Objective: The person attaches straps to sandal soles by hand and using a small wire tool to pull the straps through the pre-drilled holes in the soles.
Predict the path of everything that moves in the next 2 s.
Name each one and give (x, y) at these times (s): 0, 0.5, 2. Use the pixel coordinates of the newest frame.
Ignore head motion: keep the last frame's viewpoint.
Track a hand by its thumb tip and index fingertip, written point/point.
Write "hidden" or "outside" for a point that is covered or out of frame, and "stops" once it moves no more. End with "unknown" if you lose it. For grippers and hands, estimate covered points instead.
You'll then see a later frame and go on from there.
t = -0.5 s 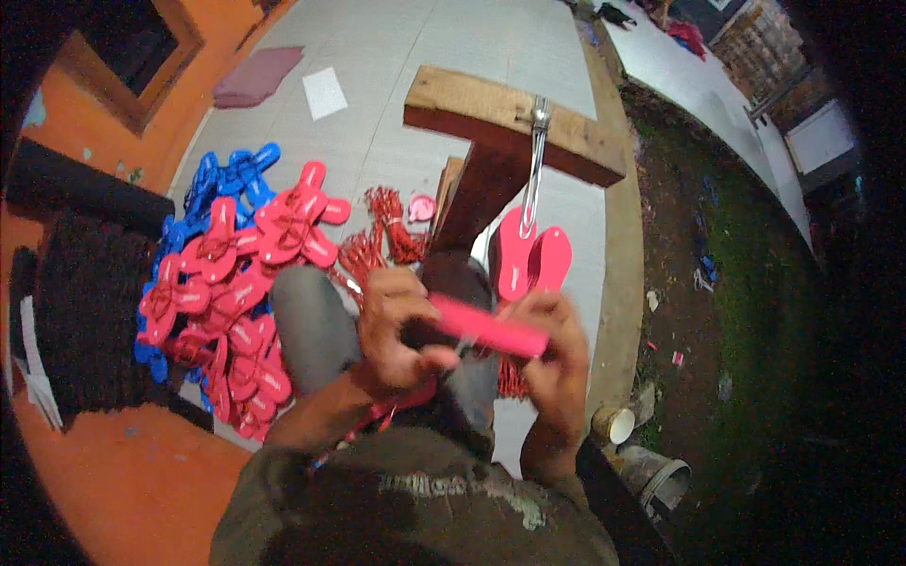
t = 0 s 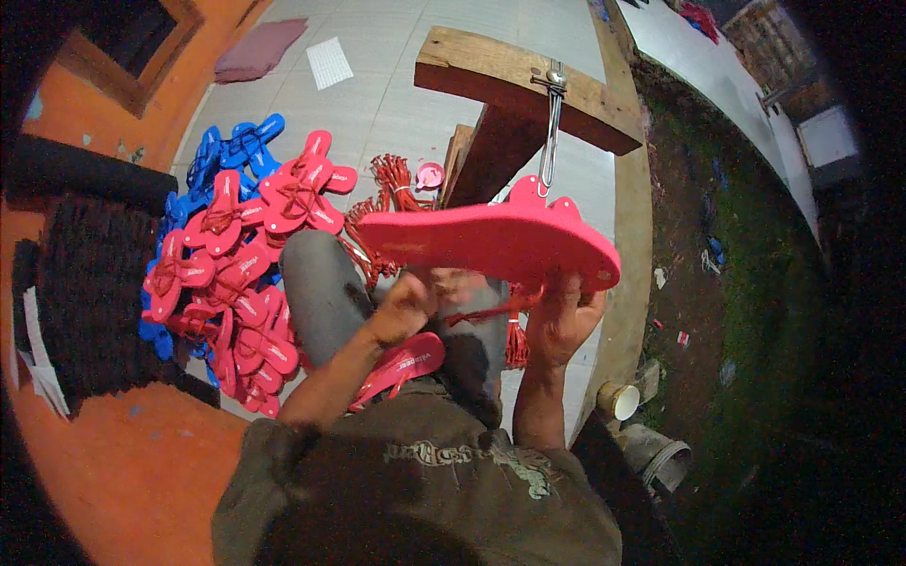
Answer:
pink sandal sole with red strap: (493, 245) (464, 251) (580, 176)
left hand: (433, 261)/(456, 263) (458, 267)/(456, 226) (570, 207)/(529, 144)
right hand: (543, 276)/(559, 250) (492, 270)/(494, 245) (584, 216)/(600, 176)

